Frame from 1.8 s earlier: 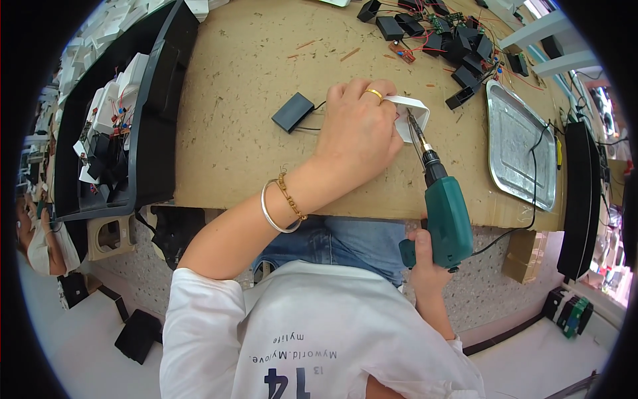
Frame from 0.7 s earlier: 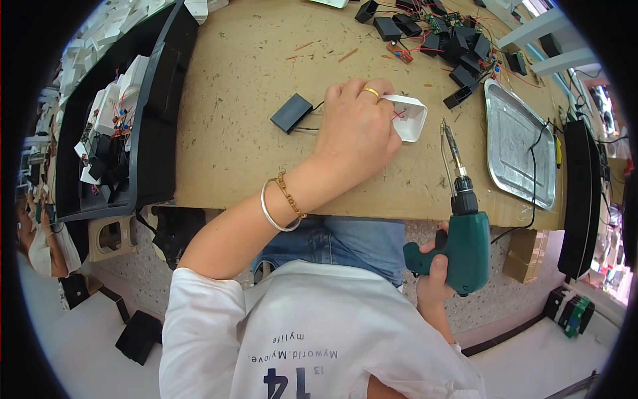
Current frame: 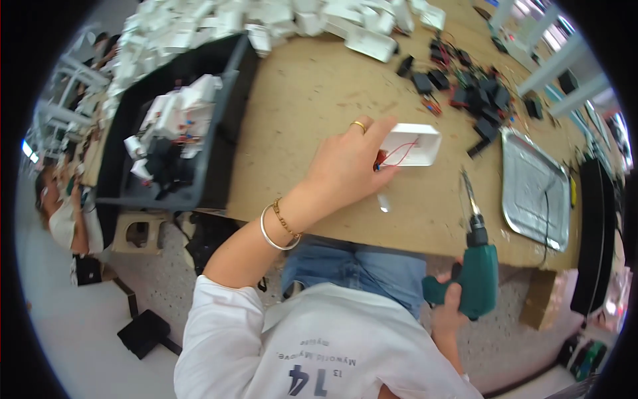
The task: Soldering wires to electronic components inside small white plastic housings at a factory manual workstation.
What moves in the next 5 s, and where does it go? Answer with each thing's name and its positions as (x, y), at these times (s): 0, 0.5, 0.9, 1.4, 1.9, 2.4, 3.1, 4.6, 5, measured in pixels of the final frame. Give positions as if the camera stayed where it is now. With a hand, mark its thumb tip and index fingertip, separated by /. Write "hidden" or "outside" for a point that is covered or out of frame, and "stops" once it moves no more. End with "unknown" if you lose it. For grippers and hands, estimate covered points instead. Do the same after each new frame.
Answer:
green soldering gun: (478, 274) (485, 252) (488, 228) (493, 236) (496, 233) (493, 235) (495, 230) (482, 248) (465, 241)
white plastic housing: (409, 146) (159, 102) (151, 109) stops
white plastic housing: (370, 44) (370, 44) (375, 47) (391, 77) (400, 160) (394, 162) (394, 162) (404, 159) (408, 158)
black box with wired circuit board: (405, 66) (405, 66) (405, 66) (405, 66) (405, 66) (406, 66) (276, 127) (325, 193) (326, 194)
left hand: (391, 167)/(389, 124) (170, 89)/(146, 80) (382, 47)/(351, 57) (380, 68)/(377, 57) (410, 139)/(405, 112) (382, 74)/(384, 71) (341, 125)/(333, 122) (399, 170)/(391, 167) (401, 171)/(395, 164)
right hand: (454, 285)/(466, 259) (464, 263)/(470, 236) (478, 241)/(470, 220) (481, 250)/(468, 227) (485, 247)/(472, 225) (482, 248)/(469, 225) (484, 244)/(473, 222) (464, 264)/(464, 235) (443, 260)/(449, 237)

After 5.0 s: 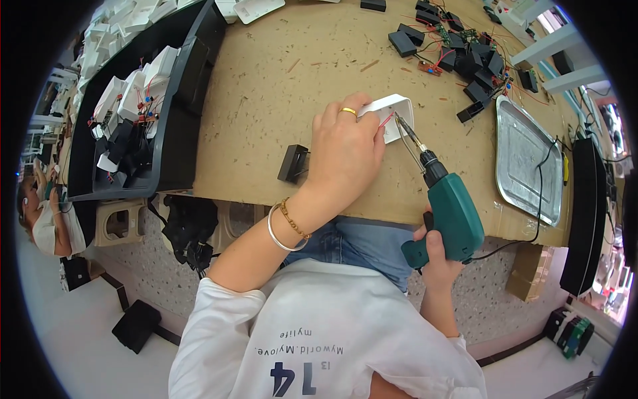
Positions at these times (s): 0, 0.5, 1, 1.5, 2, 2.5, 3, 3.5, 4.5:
left hand: (379, 133)/(372, 126) (387, 131)/(385, 122) (385, 133)/(384, 122) (383, 134)/(380, 129) unknown

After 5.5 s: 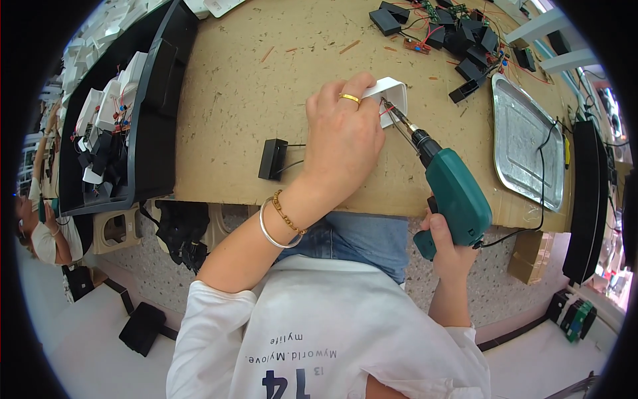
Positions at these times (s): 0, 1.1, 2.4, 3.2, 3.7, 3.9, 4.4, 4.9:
green soldering gun: (458, 193) (458, 192) (462, 196) (457, 194) (461, 197) (461, 197) (467, 207) (467, 218)
right hand: (434, 217)/(438, 197) (433, 216)/(439, 195) (437, 219)/(443, 190) (431, 218)/(438, 199) (434, 220)/(443, 191) (435, 220)/(444, 189) (440, 229)/(444, 199) (440, 240)/(444, 208)

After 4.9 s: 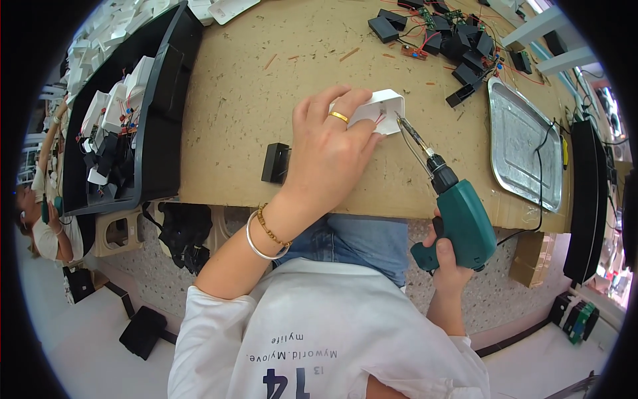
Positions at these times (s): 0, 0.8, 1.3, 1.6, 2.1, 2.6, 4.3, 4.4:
green soldering gun: (465, 219) (458, 207) (454, 203) (454, 202) (459, 206) stops
right hand: (439, 241)/(442, 210) (432, 230)/(438, 202) (430, 226)/(437, 203) (431, 226)/(435, 207) (435, 226)/(440, 200) stops

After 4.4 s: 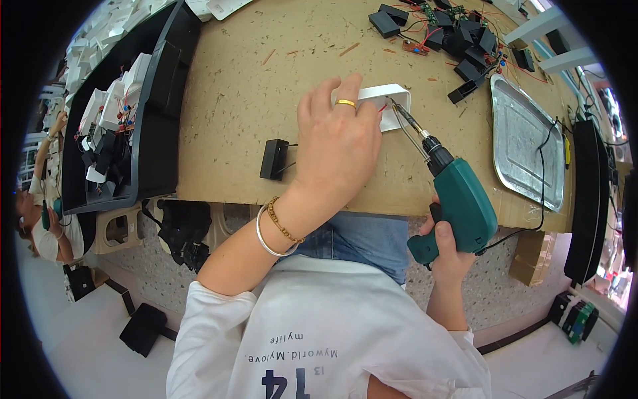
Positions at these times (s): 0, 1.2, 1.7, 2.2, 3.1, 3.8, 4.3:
left hand: (375, 123)/(361, 114) (377, 115)/(375, 111) (375, 115)/(378, 105) unknown

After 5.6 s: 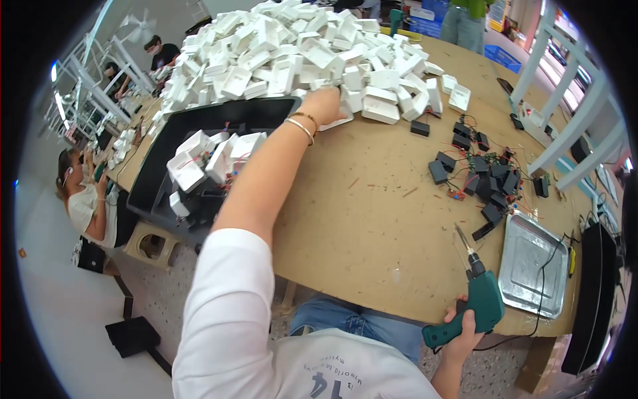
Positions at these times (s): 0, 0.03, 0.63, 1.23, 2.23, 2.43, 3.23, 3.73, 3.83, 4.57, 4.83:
green soldering gun: (483, 297) (483, 299) (485, 306) (481, 307) (502, 305) (510, 300) (488, 293) (480, 295) (483, 302) (477, 324) (475, 313)
white plastic housing: (334, 117) (334, 117) (401, 225) (401, 240) (405, 219) (405, 219) (405, 219) (405, 219) (405, 219) (430, 243) (431, 243)
black box with wired circuit board: (438, 172) (438, 172) (438, 172) (438, 172) (449, 192) (375, 261) (338, 231) (323, 219) (333, 220) (354, 229) (354, 229)
black box with wired circuit board: (446, 161) (446, 161) (446, 161) (446, 161) (418, 166) (411, 168) (385, 175) stops
left hand: (345, 116)/(337, 101) (349, 117)/(340, 102) (387, 217)/(401, 198) (381, 233)/(376, 226) (455, 130)/(455, 127) (426, 200)/(431, 190) (404, 306)/(411, 302) (396, 204)/(389, 200) (405, 218)/(398, 215) (419, 252)/(420, 243) (423, 250)/(421, 245)
right hand: (470, 311)/(473, 294) (470, 311)/(473, 294) (469, 318)/(467, 297) (465, 321)/(465, 298) (491, 321)/(486, 298) (492, 320)/(489, 289) (427, 301)/(457, 275) (430, 303)/(456, 282) (434, 309)/(459, 289) (453, 334)/(465, 315) (452, 326)/(461, 310)

